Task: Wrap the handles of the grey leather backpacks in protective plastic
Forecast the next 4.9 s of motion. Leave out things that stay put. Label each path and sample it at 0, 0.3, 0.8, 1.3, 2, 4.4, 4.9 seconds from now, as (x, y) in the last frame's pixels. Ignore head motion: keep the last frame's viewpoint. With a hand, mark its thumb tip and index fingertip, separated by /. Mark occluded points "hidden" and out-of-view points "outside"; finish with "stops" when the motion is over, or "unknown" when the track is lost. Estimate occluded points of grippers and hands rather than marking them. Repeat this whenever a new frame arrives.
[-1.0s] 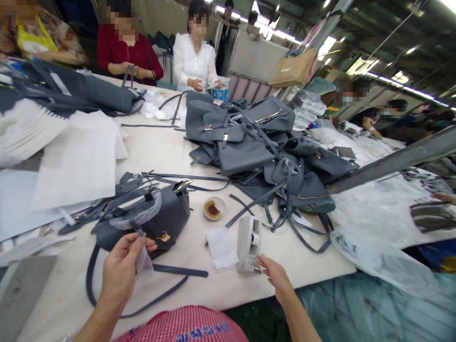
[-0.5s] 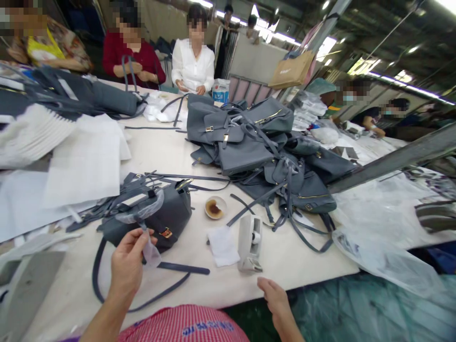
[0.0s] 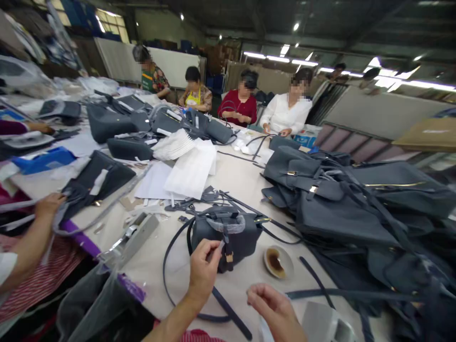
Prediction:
grey leather backpack: (225, 237) (226, 237) (228, 238) (228, 239) (229, 239) (241, 185) (241, 185)
grey leather backpack: (335, 204) (335, 204) (335, 204) (335, 204) (335, 204) (338, 209) (289, 205)
translucent white wrapping sheet: (219, 251) (216, 257) (210, 270) (211, 276) (210, 294) hidden hidden
left hand: (221, 248)/(224, 250) (218, 257)/(216, 245) (215, 258)/(217, 257) (218, 255)/(206, 259) (219, 271)/(214, 263) (215, 223)/(214, 230) (203, 225)/(216, 233)
right hand: (247, 290)/(248, 302) (218, 249)/(223, 262) (217, 259)/(217, 262) (214, 255)/(219, 250) (219, 262)/(212, 249) (364, 147)/(359, 151) (384, 226)/(374, 201)

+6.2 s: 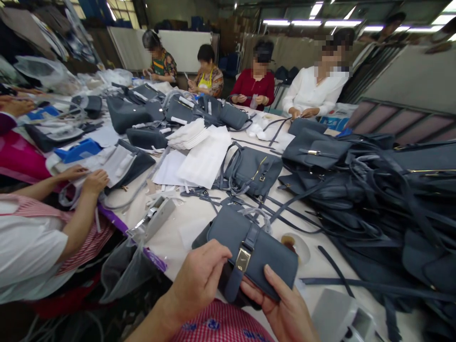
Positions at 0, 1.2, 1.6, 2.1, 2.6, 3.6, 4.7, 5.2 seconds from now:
grey leather backpack: (246, 255) (251, 261) (251, 261) (252, 261) (252, 260) (247, 249) hidden (241, 245)
left hand: (223, 260)/(231, 265) (236, 264)/(225, 260) (253, 289)/(230, 269) (246, 277)/(232, 264) (246, 279)/(233, 263) (179, 273)/(186, 274) (226, 257)/(223, 257) (202, 285)/(201, 290)
right hand: (262, 265)/(255, 250) (264, 275)/(253, 257) (267, 276)/(253, 254) (270, 271)/(254, 251) (266, 272)/(255, 252) (282, 242)/(276, 231) unknown

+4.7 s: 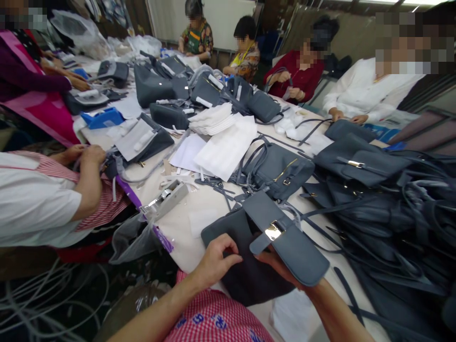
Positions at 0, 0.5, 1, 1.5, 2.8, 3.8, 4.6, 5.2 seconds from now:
grey leather backpack: hidden (258, 250) (263, 253) (254, 264) (260, 259) (260, 260) (242, 252) (241, 243)
left hand: (239, 257)/(236, 257) (207, 277)/(206, 282) outside (301, 297)/(317, 311) (309, 318)/(302, 328) (301, 313)/(319, 316) (237, 261)/(241, 252) unknown

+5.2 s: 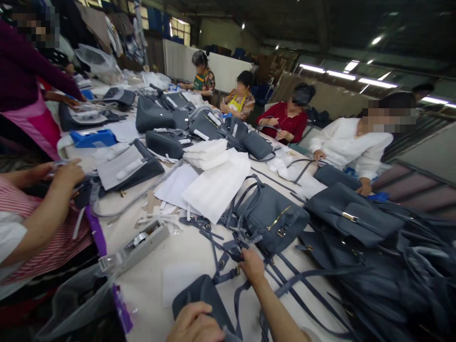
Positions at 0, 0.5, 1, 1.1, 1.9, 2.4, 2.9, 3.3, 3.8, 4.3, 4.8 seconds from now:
grey leather backpack: outside (226, 341) outside outside outside outside outside outside outside outside outside
grey leather tag with strap: (234, 251) outside outside outside outside outside outside outside outside outside outside
right hand: (239, 259)/(241, 256) outside/(376, 340) outside/(254, 340) outside/(254, 334) outside outside outside outside outside outside outside

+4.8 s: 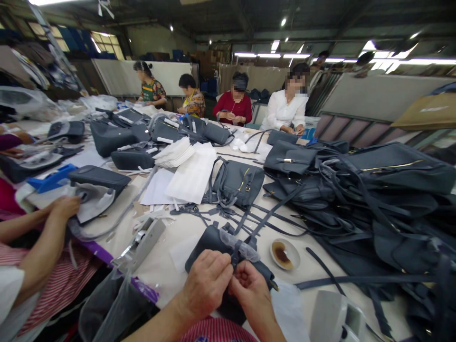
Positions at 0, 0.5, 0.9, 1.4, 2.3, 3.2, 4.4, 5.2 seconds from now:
grey leather backpack: (229, 270) (226, 271) (226, 272) (227, 272) (234, 267) (242, 264) (236, 264) (218, 264)
translucent white wrapping sheet: (289, 306) (289, 306) (289, 306) (289, 306) (289, 306) (287, 308) (231, 292) (231, 273)
grey leather tag with strap: (234, 263) (241, 259) (241, 259) (239, 264) (219, 282) (233, 259) (225, 266) (217, 271)
left hand: (229, 271)/(233, 272) (239, 259)/(236, 268) (242, 264)/(242, 262) (238, 253)/(234, 260) (230, 261)/(227, 271) (238, 244)/(235, 256) (234, 248)/(231, 246) (222, 258)/(220, 250)
right hand: (226, 272)/(236, 278) (237, 271)/(242, 280) (235, 271)/(236, 275) (226, 275)/(227, 282) (219, 297)/(215, 300) (300, 286)/(300, 292) (243, 271)/(240, 279) (231, 247)/(239, 239)

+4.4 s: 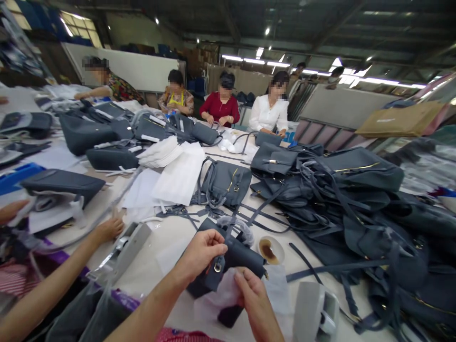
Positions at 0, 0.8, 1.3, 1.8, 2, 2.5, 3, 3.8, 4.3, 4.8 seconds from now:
grey leather backpack: (228, 266) (210, 268) (206, 258) (217, 273) (217, 273) (214, 268) (220, 271) (218, 257) (222, 261) (223, 262)
translucent white wrapping sheet: (222, 294) (214, 277) (214, 262) (214, 275) (215, 277) (215, 280) (220, 288) (243, 264) (245, 261) (247, 258)
grey leather tag with strap: (217, 269) (209, 275) (211, 274) (213, 281) (211, 282) (209, 286) (215, 290) hidden hidden hidden
left hand: (226, 250)/(223, 248) (214, 261)/(211, 253) (215, 265)/(213, 258) (216, 274)/(214, 261) (215, 273)/(212, 265) (211, 283)/(205, 284) (221, 263)/(214, 276) (238, 248)/(229, 260) (237, 242)/(227, 254) (238, 242)/(228, 257)
right hand: (235, 273)/(232, 281) (223, 250)/(230, 240) (224, 251)/(231, 238) (224, 249)/(233, 239) (224, 250)/(232, 239) (222, 245)/(229, 239) (221, 250)/(226, 244) unknown

